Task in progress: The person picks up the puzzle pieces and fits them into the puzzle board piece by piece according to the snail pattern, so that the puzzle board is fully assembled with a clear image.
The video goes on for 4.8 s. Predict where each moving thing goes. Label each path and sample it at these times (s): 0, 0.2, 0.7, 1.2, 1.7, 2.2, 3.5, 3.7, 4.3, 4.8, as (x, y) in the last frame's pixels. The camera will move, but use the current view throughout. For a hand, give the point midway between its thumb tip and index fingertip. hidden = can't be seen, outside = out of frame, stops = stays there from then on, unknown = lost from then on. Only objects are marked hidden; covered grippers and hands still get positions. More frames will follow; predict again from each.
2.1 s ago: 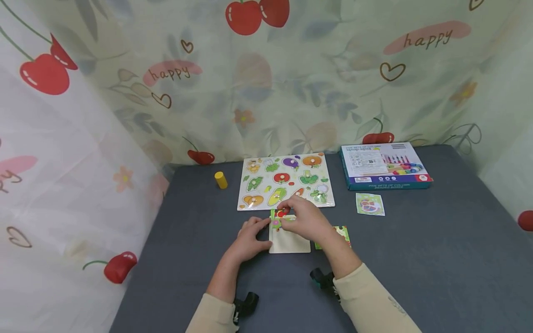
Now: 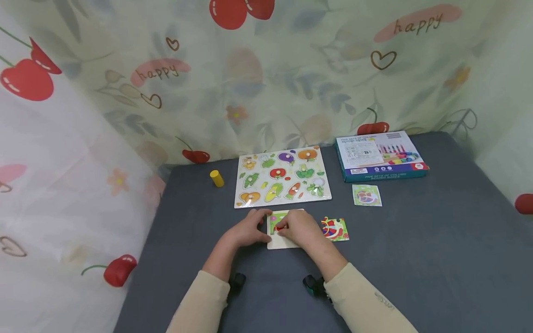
right hand: (277, 228) (276, 227) (280, 219) (289, 213) (306, 208) (326, 210) (324, 223) stops

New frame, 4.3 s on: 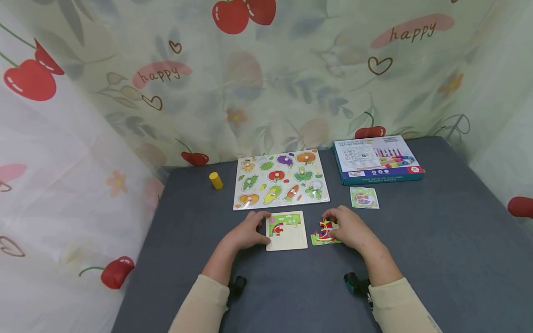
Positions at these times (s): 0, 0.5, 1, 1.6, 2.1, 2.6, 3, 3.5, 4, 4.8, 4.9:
red and purple spiral jigsaw piece: (327, 226) (328, 225) (327, 225) (326, 226) (325, 224) (323, 216) (317, 211) (301, 214) (290, 218) (286, 228) (286, 228)
right hand: (323, 224) (323, 224) (323, 224) (325, 224) (324, 223) (323, 215) (317, 210) (302, 214) (291, 217) (288, 224) (288, 225)

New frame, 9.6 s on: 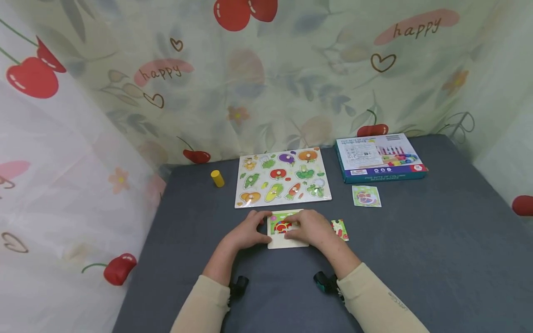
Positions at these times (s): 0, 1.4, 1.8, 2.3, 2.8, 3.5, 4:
right hand: (283, 226) (304, 205) (312, 202) (325, 203) (333, 213) (335, 224) (338, 225)

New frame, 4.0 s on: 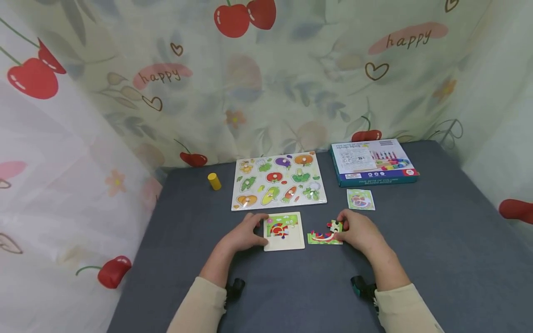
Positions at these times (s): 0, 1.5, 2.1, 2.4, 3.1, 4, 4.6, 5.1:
light green jigsaw edge piece with red tab: (336, 226) (333, 225) (325, 212) (319, 211) (300, 213) (293, 224) stops
right hand: (333, 227) (333, 224) (326, 212) (320, 209) (301, 213) (294, 222) (294, 228) (290, 227)

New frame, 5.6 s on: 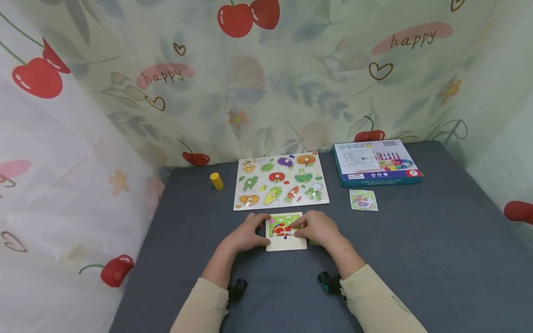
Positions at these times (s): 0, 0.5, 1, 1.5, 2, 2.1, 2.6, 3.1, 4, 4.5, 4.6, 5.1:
green and red jigsaw corner piece: (313, 243) (313, 243) (313, 243) (313, 243) (313, 243) (313, 243) (316, 240) (318, 237) (311, 225) (298, 220) (294, 220) (283, 226)
right hand: (292, 228) (297, 226) (298, 219) (306, 216) (314, 226) (314, 230) (313, 236) (316, 236) (309, 225) (295, 221) (292, 221) (282, 226)

